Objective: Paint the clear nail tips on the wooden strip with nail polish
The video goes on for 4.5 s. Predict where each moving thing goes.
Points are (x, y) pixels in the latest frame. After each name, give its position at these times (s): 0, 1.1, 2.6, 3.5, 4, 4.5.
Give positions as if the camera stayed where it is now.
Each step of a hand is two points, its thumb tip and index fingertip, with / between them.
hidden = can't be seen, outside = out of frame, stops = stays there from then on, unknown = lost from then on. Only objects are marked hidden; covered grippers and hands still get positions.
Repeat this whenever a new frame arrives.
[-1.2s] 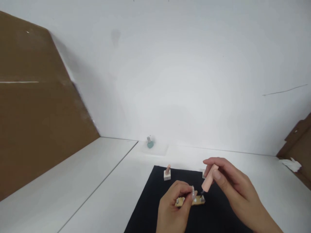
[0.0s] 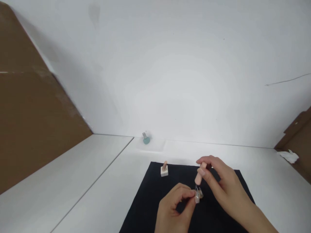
pink nail polish brush cap: (200, 175) (206, 169) (206, 177) (203, 180) (206, 173) (209, 170)
right hand: (201, 168)/(196, 167) (205, 163)/(202, 163) (201, 166)/(201, 172) (199, 172)/(200, 176) (203, 166)/(204, 170) (205, 163)/(207, 168)

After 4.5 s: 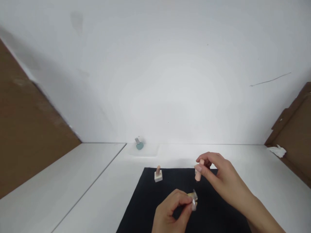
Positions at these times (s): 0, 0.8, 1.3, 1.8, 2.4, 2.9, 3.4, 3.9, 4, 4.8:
pink nail polish brush cap: (199, 171) (197, 177) (203, 165) (231, 155) (244, 163) stops
clear nail tip on small stand: (193, 203) (195, 204) (195, 205) (193, 215) (192, 198) (191, 194) stops
left hand: (192, 201)/(193, 210) (193, 202)/(194, 210) (192, 203)/(193, 211) (196, 213)/(191, 220) (194, 194)/(192, 199) (188, 197)/(192, 198) (188, 198)/(191, 196) stops
right hand: (195, 164)/(197, 170) (193, 169)/(195, 174) (201, 157)/(201, 162) (231, 146)/(230, 150) (244, 151)/(242, 156) stops

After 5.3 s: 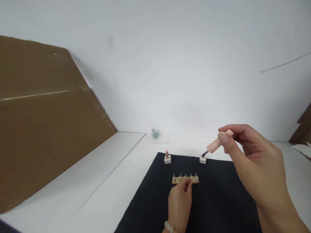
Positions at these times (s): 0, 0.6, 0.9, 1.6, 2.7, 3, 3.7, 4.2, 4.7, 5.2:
pink nail polish brush cap: (219, 142) (221, 139) (227, 136) (210, 207) (206, 211) (206, 211) (198, 216) (196, 213) (196, 212) (206, 221)
left hand: (188, 181)/(193, 181) (176, 192)/(181, 190) (188, 200)/(195, 194) (191, 209)/(194, 186) (192, 206)/(194, 183) (192, 206)/(194, 182) (183, 204)/(189, 186) (183, 202)/(189, 183) (183, 202)/(189, 183) (180, 201)/(187, 197)
right hand: (218, 131)/(219, 136) (221, 129)/(221, 131) (229, 126)/(227, 127) (201, 190)/(198, 185) (201, 193)/(196, 181) (201, 193)/(196, 181) (190, 197)/(190, 185) (188, 196)/(189, 184) (188, 196)/(189, 184) (196, 194)/(196, 190)

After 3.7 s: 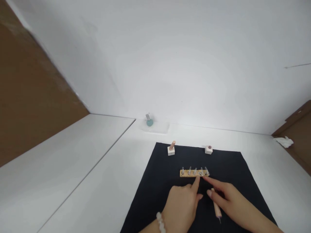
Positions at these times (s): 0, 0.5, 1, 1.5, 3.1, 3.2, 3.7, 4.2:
pink nail polish brush cap: (216, 205) (213, 202) (213, 201) (232, 210) (210, 203) stops
left hand: (198, 195)/(200, 176) (197, 193)/(199, 173) (197, 193)/(199, 174) (195, 193)/(200, 188) (195, 179)/(196, 170) (194, 179)/(195, 170) (195, 178)/(199, 174) (196, 179)/(202, 179)
right hand: (207, 188)/(201, 176) (205, 187)/(199, 175) (205, 187)/(199, 175) (221, 187)/(211, 181) (206, 191)/(195, 174) stops

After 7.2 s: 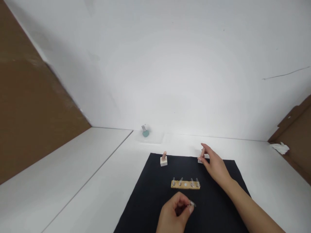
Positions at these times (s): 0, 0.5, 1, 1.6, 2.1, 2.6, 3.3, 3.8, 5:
pink nail polish brush cap: (203, 153) (203, 152) (207, 151) (213, 159) (205, 162) (208, 162) (216, 160) (215, 156) (228, 143)
square white nail polish bottle: (200, 160) (201, 160) (203, 159) (199, 171) (190, 169) (187, 163) (198, 163) (198, 160) hidden
clear nail tip on small stand: (192, 204) (186, 202) (184, 208) (186, 211) stops
left hand: (193, 205)/(189, 208) (182, 205)/(183, 209) (181, 211)/(184, 211) (196, 166)/(201, 163) (194, 168)/(190, 165) (195, 168)/(187, 154) (205, 169)/(200, 156) (202, 167)/(200, 157) unknown
right hand: (201, 156)/(200, 145) (202, 159)/(202, 145) (203, 157)/(206, 143) (203, 171)/(216, 142) (211, 162)/(206, 155) (213, 162)/(212, 164) (218, 155)/(217, 160) (219, 150)/(218, 156) (233, 138)/(227, 140)

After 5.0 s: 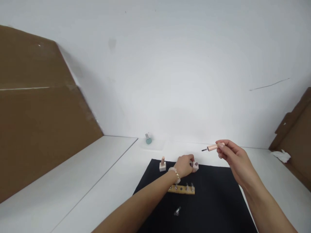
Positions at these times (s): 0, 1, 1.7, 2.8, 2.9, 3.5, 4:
pink nail polish brush cap: (214, 147) (226, 130) (220, 151) (215, 141) (219, 139) (216, 141) (214, 141)
clear nail tip on small stand: (177, 211) (178, 212) (181, 195) (196, 152) (195, 151) (200, 152) (204, 151)
right hand: (217, 142)/(215, 145) (229, 129)/(225, 129) (222, 147)/(222, 148) (222, 137)/(218, 130) (225, 136)/(221, 128) (220, 136)/(218, 131) (217, 139)/(215, 131)

